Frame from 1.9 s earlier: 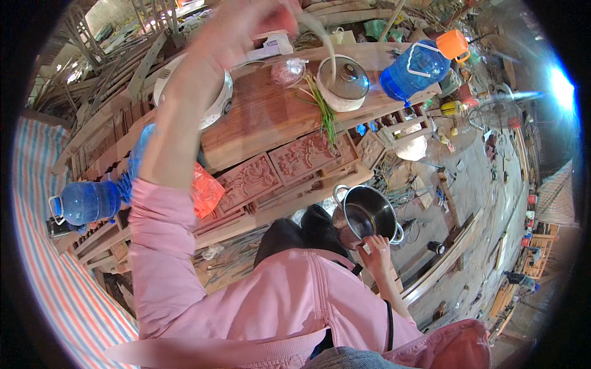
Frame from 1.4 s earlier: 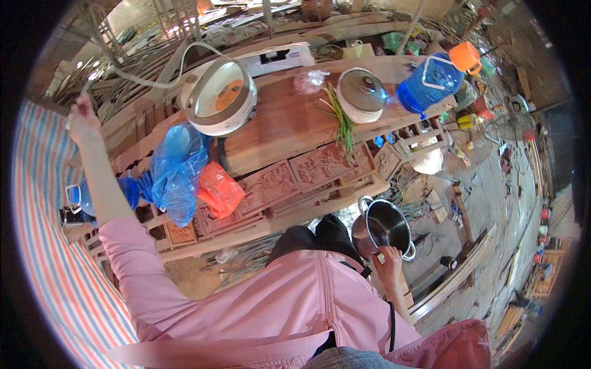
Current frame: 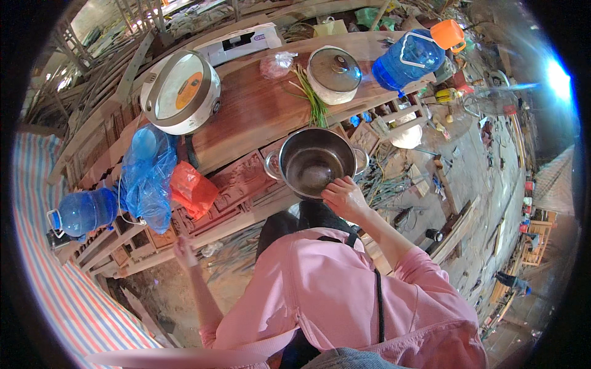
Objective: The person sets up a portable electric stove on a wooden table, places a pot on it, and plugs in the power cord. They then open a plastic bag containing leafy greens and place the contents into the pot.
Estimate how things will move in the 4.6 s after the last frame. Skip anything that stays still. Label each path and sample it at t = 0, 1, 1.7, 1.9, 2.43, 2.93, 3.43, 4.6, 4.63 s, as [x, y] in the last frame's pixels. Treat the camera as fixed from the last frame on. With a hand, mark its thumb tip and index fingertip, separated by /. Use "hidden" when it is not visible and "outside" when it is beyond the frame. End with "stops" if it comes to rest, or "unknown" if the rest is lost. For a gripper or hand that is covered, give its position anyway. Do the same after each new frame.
stainless steel pot: [317, 163] [262, 173] [270, 165] stops
round black electric stove: [238, 42] [238, 42] [238, 42] [238, 42] [238, 42] hidden hidden [227, 63] [226, 63]
left hand: [183, 236]/[182, 235] [259, 203]/[256, 204] [182, 85]/[156, 76] [155, 60]/[133, 56] [163, 62]/[141, 63] [165, 62]/[142, 61] stops
right hand: [329, 201]/[328, 198] [320, 151]/[313, 141] [273, 61]/[268, 54] [260, 56]/[256, 50] [247, 36]/[243, 33] [257, 63]/[252, 61] [251, 58]/[252, 57] [242, 57]/[233, 50] [241, 56]/[233, 49]

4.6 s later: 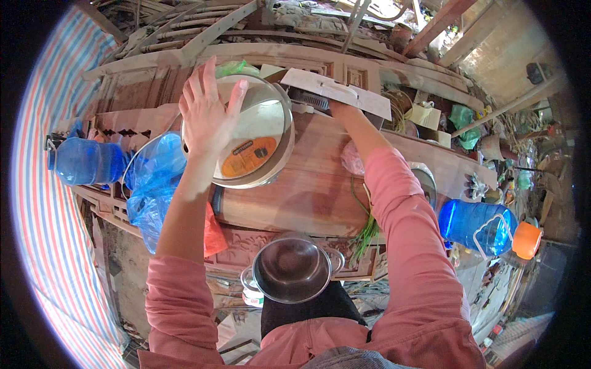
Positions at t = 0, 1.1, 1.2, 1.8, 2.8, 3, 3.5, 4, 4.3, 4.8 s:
stainless steel pot: [292, 268] [292, 268] [292, 268] [292, 268] [292, 268] [292, 268] [292, 268] [242, 268] [258, 282] [300, 292]
round black electric stove: [312, 101] [334, 59] [335, 59] [458, 41] hidden [543, 264] [408, 244] [339, 216] [312, 206] [312, 198]
black power cord: hidden hidden hidden [359, 91] [471, 270] [432, 275] [347, 275] [291, 266] [292, 276] [333, 278]
left hand: [244, 84]/[210, 58] [248, 81]/[214, 55] [248, 80]/[215, 54] [249, 77]/[217, 54] [420, 332]/[441, 290] [402, 325]/[412, 311] [306, 282]/[325, 288] [262, 284]/[267, 285] [273, 297]/[281, 296] [319, 300]/[329, 301]
right hand: [332, 104]/[328, 89] [356, 80]/[358, 48] [363, 71]/[367, 35] [509, 53]/[510, 23] unknown

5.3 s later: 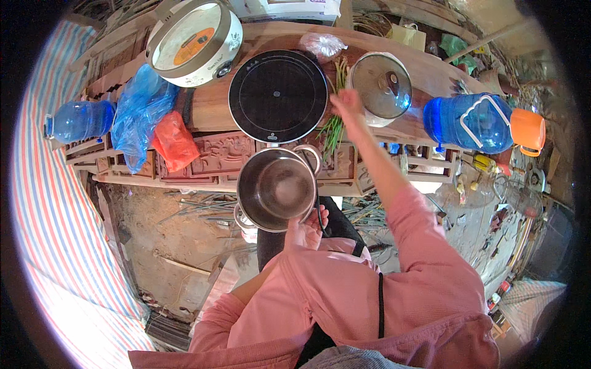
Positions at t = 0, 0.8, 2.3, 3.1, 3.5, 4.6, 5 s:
stainless steel pot: [276, 189] [214, 170] [208, 159] [208, 159] [208, 159] [222, 137] [287, 89]
round black electric stove: [278, 96] [278, 96] [282, 90] [287, 95] [291, 112] stops
black power cord: [315, 184] [309, 145] [369, 104] [360, 99] [368, 116] stops
left hand: [302, 207]/[315, 209] [237, 189]/[246, 181] [269, 124]/[280, 121] [280, 129]/[291, 135] [248, 213]/[251, 211] [191, 169]/[194, 163] [241, 105]/[248, 98]
right hand: [330, 95]/[333, 94] [315, 149]/[314, 141] [403, 143]/[403, 134] [385, 131]/[386, 120] [366, 189]/[382, 172] [325, 269]/[324, 265] [326, 271]/[325, 268]

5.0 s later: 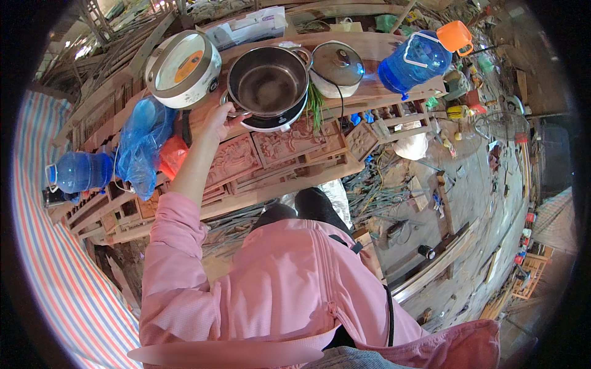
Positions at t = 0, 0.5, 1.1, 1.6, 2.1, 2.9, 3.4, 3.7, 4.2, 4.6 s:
left hand: [234, 108]/[238, 103] [227, 114]/[237, 117] [229, 228]/[230, 226] [220, 246]/[220, 244] [222, 220]/[222, 216] [251, 194]/[251, 190] [375, 214]/[372, 210] [405, 232]/[400, 228] [413, 233]/[406, 228] [424, 237]/[420, 232]
right hand: [356, 249]/[354, 247] [352, 253]/[350, 252] [312, 162]/[308, 156] [269, 130]/[268, 122] [284, 143]/[284, 135] [282, 288]/[279, 289] [361, 288]/[361, 286] [367, 304]/[366, 302] [349, 317]/[348, 315] [366, 329]/[364, 327]

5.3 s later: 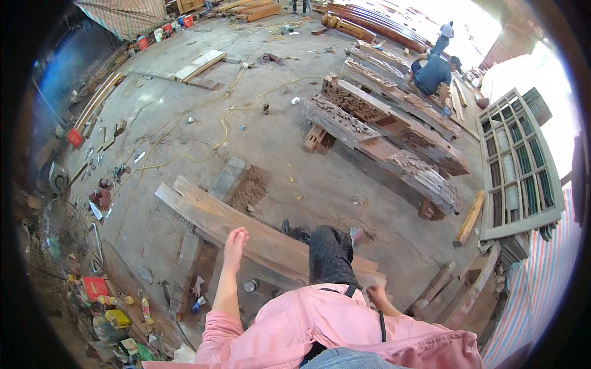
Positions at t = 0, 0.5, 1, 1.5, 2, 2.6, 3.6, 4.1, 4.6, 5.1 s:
left hand: [241, 235]/[244, 232] [273, 242]/[274, 247] [259, 184]/[262, 191] [240, 97]/[239, 100] [252, 122]/[253, 128] [235, 111]/[235, 114] [209, 86]/[209, 88] [233, 51]/[233, 52] [246, 47]/[245, 48] [275, 26]/[271, 30]
right hand: [364, 291]/[365, 290] [368, 178]/[368, 181] [324, 134]/[323, 136] [316, 103]/[316, 104] [296, 80]/[295, 82] [269, 80]/[268, 83] [262, 90]/[264, 94] [283, 58]/[284, 60] [279, 64]/[280, 67] [294, 46]/[294, 49]

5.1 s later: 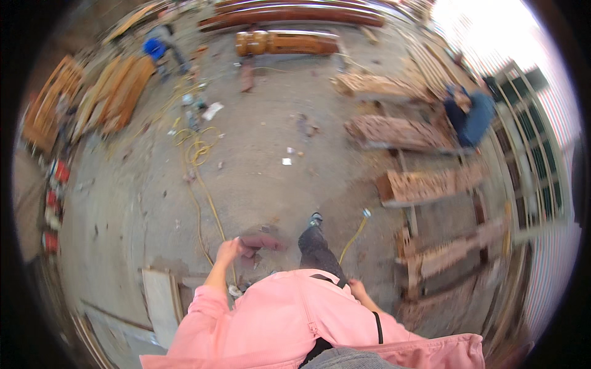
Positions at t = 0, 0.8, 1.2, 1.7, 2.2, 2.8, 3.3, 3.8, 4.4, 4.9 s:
left hand: [237, 238]/[238, 249] [259, 213]/[257, 220] [220, 168]/[223, 173] [222, 129]/[223, 133] [219, 96]/[221, 100] [187, 85]/[189, 87] [190, 77]/[191, 80] [203, 49]/[204, 51] [207, 39]/[208, 42] [218, 28]/[214, 32]
right hand: [343, 284]/[344, 283] [333, 156]/[331, 157] [320, 140]/[323, 142] [289, 106]/[290, 110] [287, 67]/[287, 69] [259, 60]/[260, 63] [246, 47]/[248, 50] [235, 14]/[234, 15] [228, 16]/[229, 17] [213, 29]/[214, 30]

